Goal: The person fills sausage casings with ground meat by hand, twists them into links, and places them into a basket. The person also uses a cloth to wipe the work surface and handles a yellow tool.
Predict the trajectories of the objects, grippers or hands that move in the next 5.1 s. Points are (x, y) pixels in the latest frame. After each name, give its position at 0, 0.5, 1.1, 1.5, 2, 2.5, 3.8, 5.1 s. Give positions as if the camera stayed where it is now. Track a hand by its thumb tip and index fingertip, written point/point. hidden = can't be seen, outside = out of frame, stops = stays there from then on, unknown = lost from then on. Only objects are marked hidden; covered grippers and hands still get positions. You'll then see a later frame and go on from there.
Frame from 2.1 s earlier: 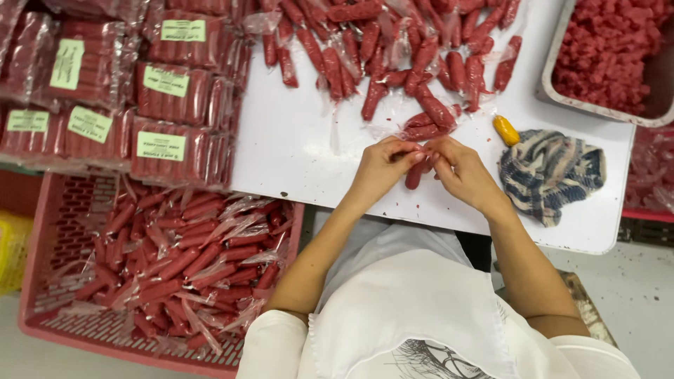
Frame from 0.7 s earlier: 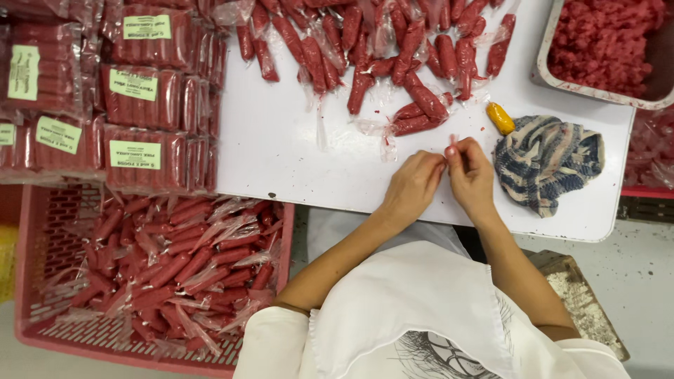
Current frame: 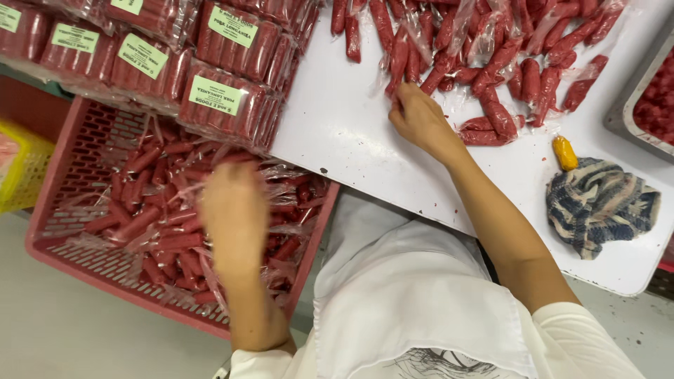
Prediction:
red sausage in plastic casing: (398, 63) (497, 194) (458, 196) (473, 180) (485, 178) (458, 178) hidden hidden
red sausage in plastic casing: (436, 75) (436, 75) (436, 75) (436, 75) (436, 75) (436, 75) (431, 84) (487, 138)
left hand: (252, 178)/(251, 174) (515, 163)/(519, 175) (434, 187)/(433, 179) (471, 156)/(470, 154) (468, 165)/(469, 164) (454, 157)/(457, 158) (235, 184)/(238, 173) (476, 148)/(482, 157)
right hand: (394, 110)/(399, 104) (528, 138)/(528, 146) (440, 164)/(439, 163) (489, 169)/(472, 169) (479, 167)/(484, 153) (463, 159)/(459, 150) (452, 59)/(455, 52) (483, 157)/(488, 150)

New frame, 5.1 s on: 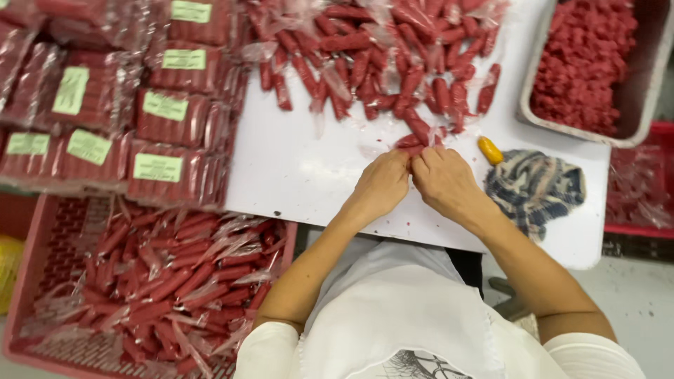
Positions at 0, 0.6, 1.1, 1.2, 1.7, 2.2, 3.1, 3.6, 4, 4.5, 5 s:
red sausage in plastic casing: (411, 154) (434, 228) (423, 187) (417, 166) (408, 182) (393, 179) (382, 193) (416, 192) hidden hidden hidden
red sausage in plastic casing: (442, 95) (442, 95) (442, 95) (442, 95) (442, 95) (442, 95) (442, 95) (442, 95) (439, 97) (486, 135) (426, 160)
left hand: (403, 165)/(412, 172) (462, 216)/(446, 231) (424, 188)/(427, 193) (414, 181)/(422, 174) (405, 189)/(403, 183) (392, 186)/(391, 183) (373, 200)/(376, 200) (421, 190)/(420, 193) (212, 251)/(210, 240) (494, 135)/(498, 135) (445, 143)/(454, 147)
right hand: (415, 171)/(418, 164) (529, 166)/(535, 164) (511, 150)/(498, 135) (431, 194)/(426, 160) (406, 198)/(412, 199) (397, 188)/(395, 180) (390, 184)/(389, 181) (454, 154)/(453, 159) (445, 80)/(441, 54) (512, 124)/(508, 116) (452, 152)/(442, 116)

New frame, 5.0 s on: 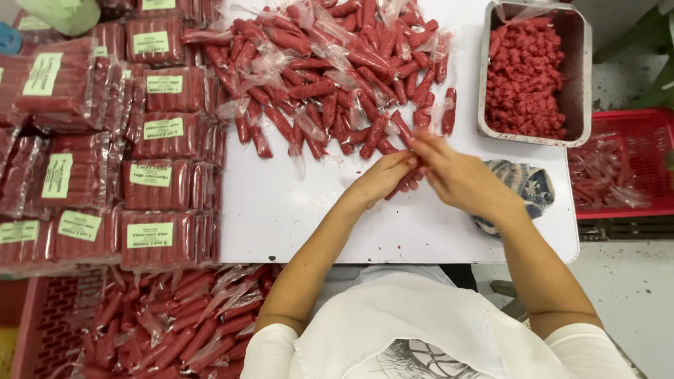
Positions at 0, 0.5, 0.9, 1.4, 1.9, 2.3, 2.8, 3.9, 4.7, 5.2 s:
red sausage in plastic casing: (402, 179) (467, 209) (444, 167) (399, 172) (392, 183) (416, 189) (378, 216) (353, 233) hidden hidden
red sausage in plastic casing: (392, 178) (392, 178) (392, 178) (392, 178) (392, 178) (392, 178) (392, 178) hidden (439, 234) (380, 214)
left hand: (416, 160)/(426, 162) (503, 180)/(488, 186) (446, 128)/(448, 147) (399, 183)/(402, 182) (393, 189)/(394, 181) (415, 189)/(415, 189) (374, 204)/(372, 207) (355, 230)/(358, 229) (458, 208)/(462, 221) (378, 196)/(391, 194)
right hand: (423, 169)/(407, 138) (510, 180)/(513, 174) (588, 111)/(590, 106) (421, 187)/(418, 181) (412, 194)/(410, 194) (422, 189)/(418, 190) (384, 203)/(379, 199) (383, 182)/(379, 182) (481, 176)/(476, 173) (402, 185)/(386, 170)

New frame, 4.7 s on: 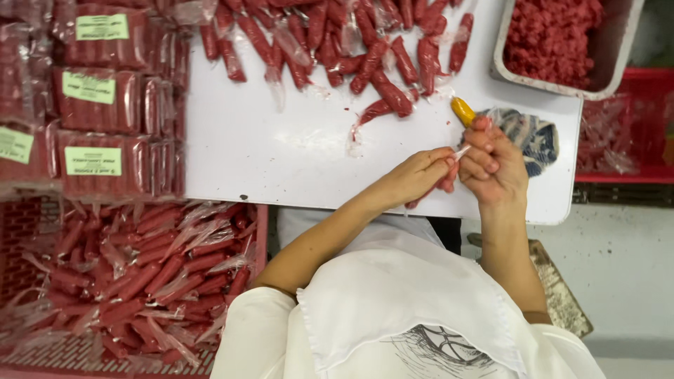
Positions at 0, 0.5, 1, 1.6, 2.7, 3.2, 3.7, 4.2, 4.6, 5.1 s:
yellow tool: (463, 112) (463, 112) (463, 112) (463, 112) (444, 129) (479, 133) stops
red sausage in plastic casing: (427, 189) (361, 163) (419, 139) (412, 148) (409, 119) (396, 155) (392, 152) (421, 169) (391, 169) (414, 166)
left hand: (452, 162)/(454, 178) (365, 141)/(380, 141) (426, 131)/(423, 144) (416, 111)/(404, 125) (405, 85)/(416, 88) (390, 167)/(395, 165) (391, 153)/(393, 149) (424, 156)/(424, 154) (388, 147)/(390, 147) (416, 163)/(420, 159)
right hand: (485, 128)/(480, 124) (394, 130)/(377, 110) (421, 145)/(437, 136) (530, 51)/(537, 48) (454, 135)/(447, 121) (421, 160)/(416, 152) (409, 164)/(406, 165) (430, 163)/(431, 148) (401, 147)/(393, 141) (413, 147)/(411, 147)

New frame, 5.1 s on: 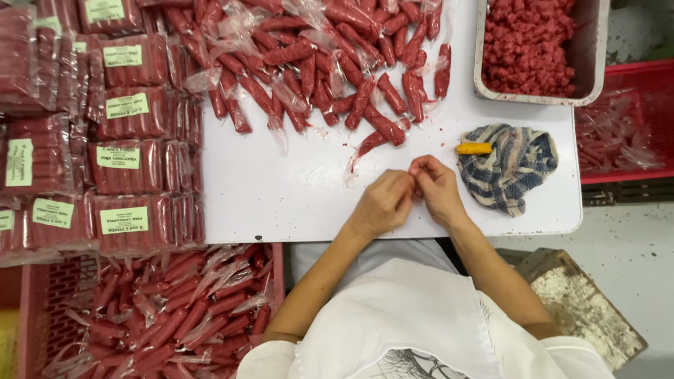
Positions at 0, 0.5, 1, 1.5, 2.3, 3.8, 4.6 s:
red sausage in plastic casing: (383, 124) (383, 124) (374, 142) (424, 206) (427, 183) (427, 177) (382, 195)
left hand: (414, 187)/(417, 183) (415, 187)/(414, 187) (299, 232)/(299, 212) (449, 180)/(449, 199) (441, 160)/(443, 173) (418, 180)/(421, 175) (379, 178)/(381, 174)
right hand: (412, 171)/(410, 171) (439, 147)/(441, 147) (378, 153)/(374, 150) (458, 156)/(453, 148) (443, 166)/(455, 158) (446, 184)/(437, 183) (394, 175)/(389, 173)

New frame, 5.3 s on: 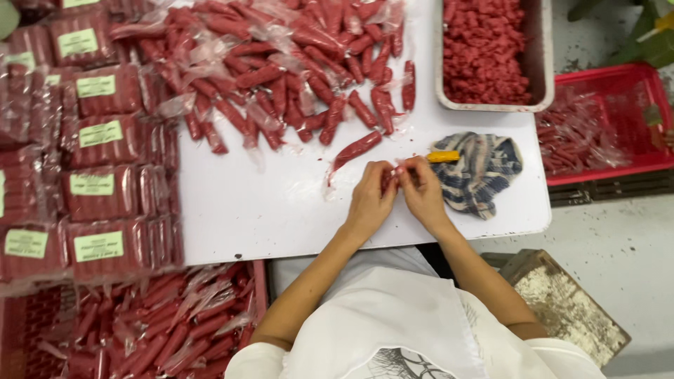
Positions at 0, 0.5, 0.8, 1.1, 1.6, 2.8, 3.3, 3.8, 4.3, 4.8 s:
red sausage in plastic casing: (389, 181) (217, 276) hidden hidden hidden hidden hidden hidden hidden hidden
red sausage in plastic casing: (383, 109) (376, 101) (382, 118) (422, 173) (331, 203) (349, 161) (361, 167) (368, 201) (367, 205) (379, 203)
left hand: (395, 178)/(391, 169) (229, 270)/(235, 272) (282, 248)/(277, 231) (424, 169)/(425, 180) (338, 185)/(348, 182) (352, 167)/(351, 171) (353, 184)/(351, 177) (368, 189)/(367, 183) (361, 192)/(357, 193) (375, 191)/(377, 194)
right hand: (400, 169)/(399, 166) (385, 98)/(371, 76) (392, 112)/(389, 108) (434, 144)/(435, 138) (352, 187)/(317, 157) (370, 160)/(355, 143) (364, 192)/(367, 190) (375, 185)/(375, 188) (370, 196)/(366, 191) (383, 191)/(382, 188)

